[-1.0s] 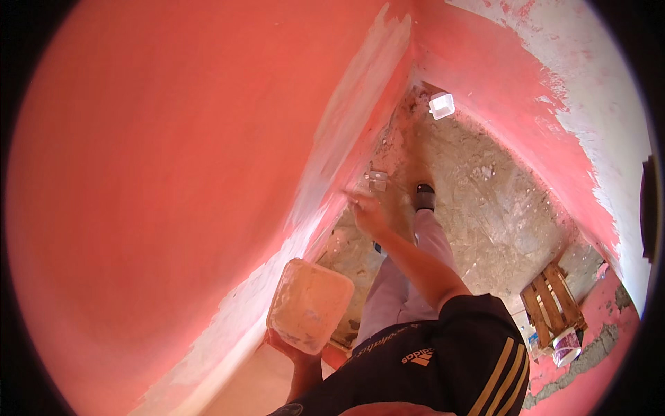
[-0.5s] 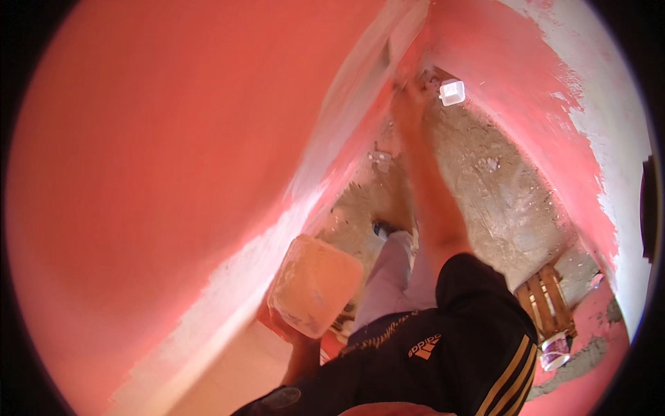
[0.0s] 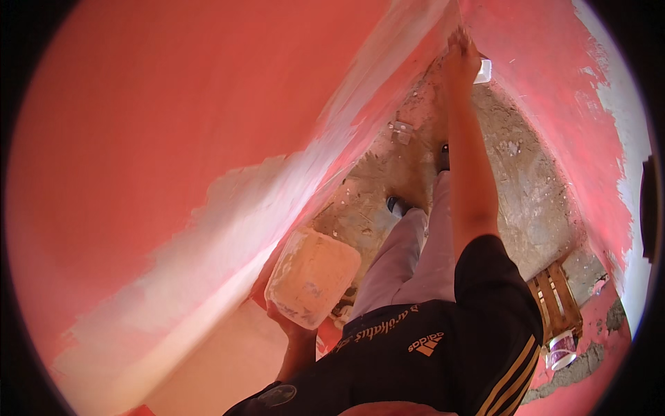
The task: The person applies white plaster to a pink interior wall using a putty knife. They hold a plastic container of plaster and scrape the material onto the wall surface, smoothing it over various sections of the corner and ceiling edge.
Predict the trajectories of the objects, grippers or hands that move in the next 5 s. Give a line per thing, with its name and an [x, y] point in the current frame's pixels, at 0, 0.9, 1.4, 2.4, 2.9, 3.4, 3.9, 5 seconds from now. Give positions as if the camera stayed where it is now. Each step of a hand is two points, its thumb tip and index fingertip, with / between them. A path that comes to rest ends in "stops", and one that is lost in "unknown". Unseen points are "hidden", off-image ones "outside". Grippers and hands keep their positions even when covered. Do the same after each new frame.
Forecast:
square plastic plaster container: [313, 278] [286, 298] [285, 300] [302, 296] [290, 305] [287, 290] [341, 291] [437, 212]
plaster-coated putty knife: [457, 28] [339, 173] [360, 155] [369, 138] [369, 136] [361, 175] [445, 46] [447, 39]
left hand: [295, 291]/[285, 273] [291, 311]/[267, 292] [293, 311]/[266, 295] [297, 304]/[275, 288] [290, 313]/[270, 297] [292, 298]/[269, 287] [320, 308]/[302, 280] [451, 234]/[372, 211]
right hand: [457, 35]/[454, 27] [345, 181]/[335, 166] [362, 158]/[357, 147] [377, 155]/[372, 149] [381, 152]/[376, 142] [369, 184]/[362, 175] [455, 62]/[454, 48] [450, 46]/[445, 28]

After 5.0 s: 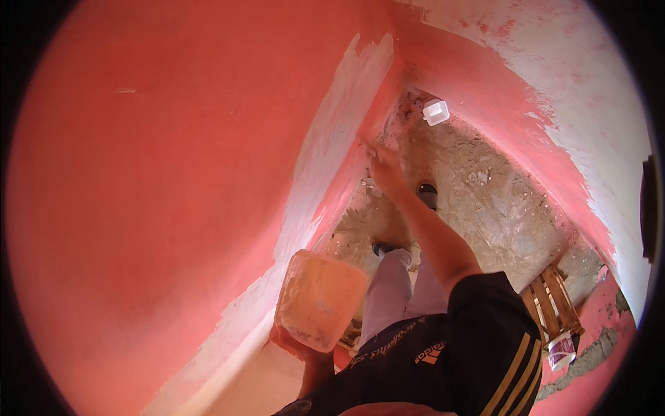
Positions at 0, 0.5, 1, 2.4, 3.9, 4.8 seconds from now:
square plastic plaster container: [321, 301] [321, 297] [328, 300] [285, 341] [288, 336] [307, 331]
plaster-coated putty knife: [367, 144] [375, 135] [358, 161] [277, 255] [374, 141] [319, 202]
left hand: [321, 312]/[293, 300] [321, 304]/[293, 295] [341, 310]/[306, 294] [263, 354]/[268, 340] [285, 346]/[272, 336] [290, 344]/[280, 329]
right hand: [370, 149]/[364, 134] [388, 129]/[381, 116] [364, 163]/[353, 149] [289, 278]/[281, 270] [361, 166]/[363, 159] [333, 215]/[322, 200]

